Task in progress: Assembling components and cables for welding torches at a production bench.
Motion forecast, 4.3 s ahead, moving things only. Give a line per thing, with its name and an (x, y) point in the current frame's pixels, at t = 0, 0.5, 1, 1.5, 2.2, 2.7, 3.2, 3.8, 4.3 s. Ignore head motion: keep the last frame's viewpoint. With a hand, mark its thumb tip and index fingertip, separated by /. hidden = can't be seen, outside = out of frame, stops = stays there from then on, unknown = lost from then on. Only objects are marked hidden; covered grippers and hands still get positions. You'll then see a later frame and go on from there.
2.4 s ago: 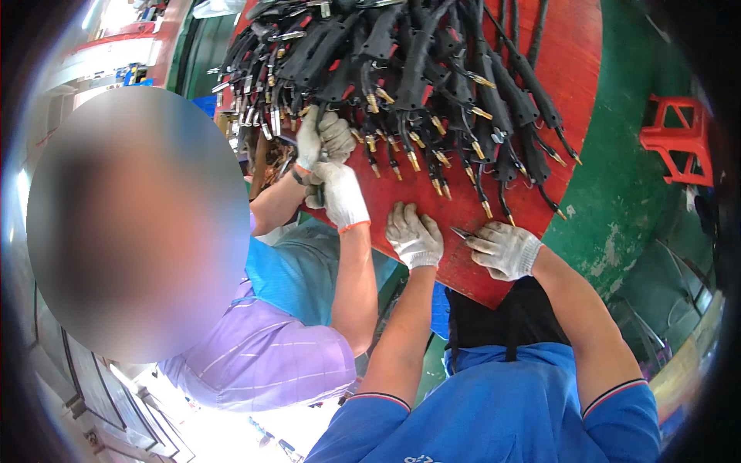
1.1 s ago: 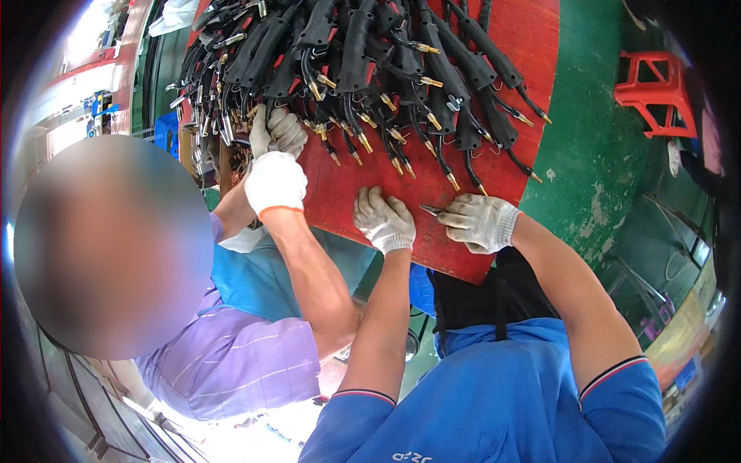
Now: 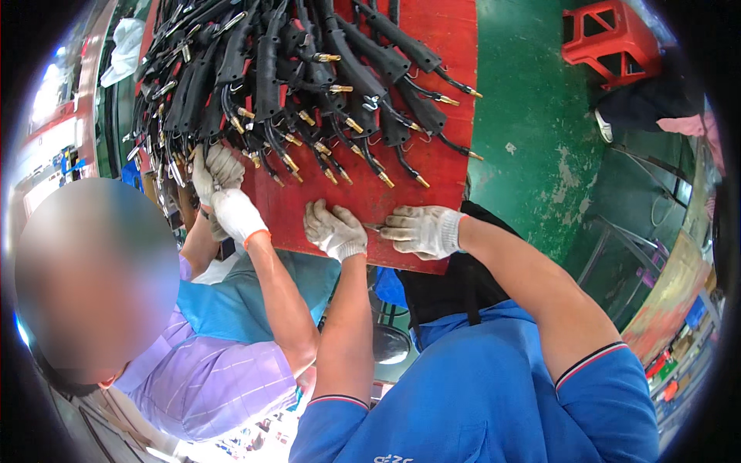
black welding torch with brass tip: (366, 83) (366, 83) (366, 83) (366, 83) (366, 83) (363, 79) (363, 75) (351, 71) (348, 68)
orange-handled needle-nose pliers: (383, 229) (383, 229) (383, 229) (386, 228) (394, 221) (407, 233) stops
left hand: (336, 206)/(319, 199) (337, 206)/(321, 199) (339, 207)/(323, 200) (341, 206)/(325, 200) (348, 192)/(333, 187) (394, 101)/(364, 106) (379, 87)/(383, 88) (350, 93)/(367, 97) (353, 95)/(365, 102)

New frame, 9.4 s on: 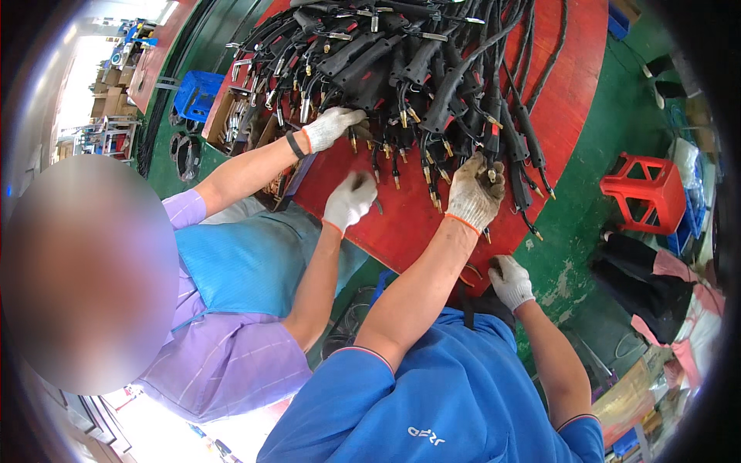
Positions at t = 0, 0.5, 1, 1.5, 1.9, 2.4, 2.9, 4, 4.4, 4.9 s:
black welding torch with brass tip: (491, 131) (492, 132) (492, 132) (493, 133) (493, 132) (493, 133) (493, 133) (492, 135) (501, 143) (500, 149)
left hand: (476, 154)/(482, 160) (475, 155)/(482, 161) (475, 155)/(483, 161) (475, 155)/(483, 162) (476, 154)/(483, 161) (476, 154)/(481, 164) (476, 154)/(480, 164) (477, 157)/(482, 161) (500, 175)/(505, 178) (508, 182)/(506, 181)

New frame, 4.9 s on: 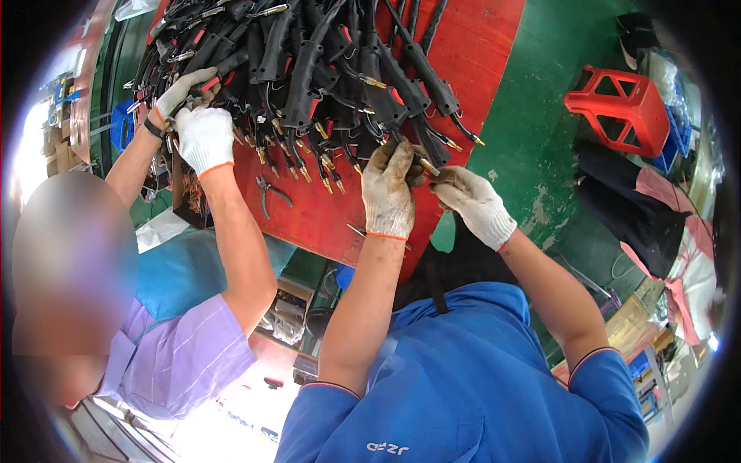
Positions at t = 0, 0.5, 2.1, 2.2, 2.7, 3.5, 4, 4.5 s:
black welding torch with brass tip: (388, 106) (374, 98) (354, 72) (354, 67) (339, 75) (378, 53) (374, 48) (386, 48)
left hand: (404, 145)/(406, 141) (393, 144)/(393, 141) (365, 131)/(365, 125) (374, 128)/(369, 122) (335, 131)/(346, 121) (305, 157)/(290, 148) (305, 145)/(300, 134) (259, 175)/(280, 173)
right hand: (435, 187)/(430, 180) (423, 173)/(414, 188) (394, 160)/(404, 181) (393, 170)/(404, 183) (408, 154)/(406, 171) (332, 143)/(332, 125) (334, 141)/(336, 122) (344, 149)/(346, 130)

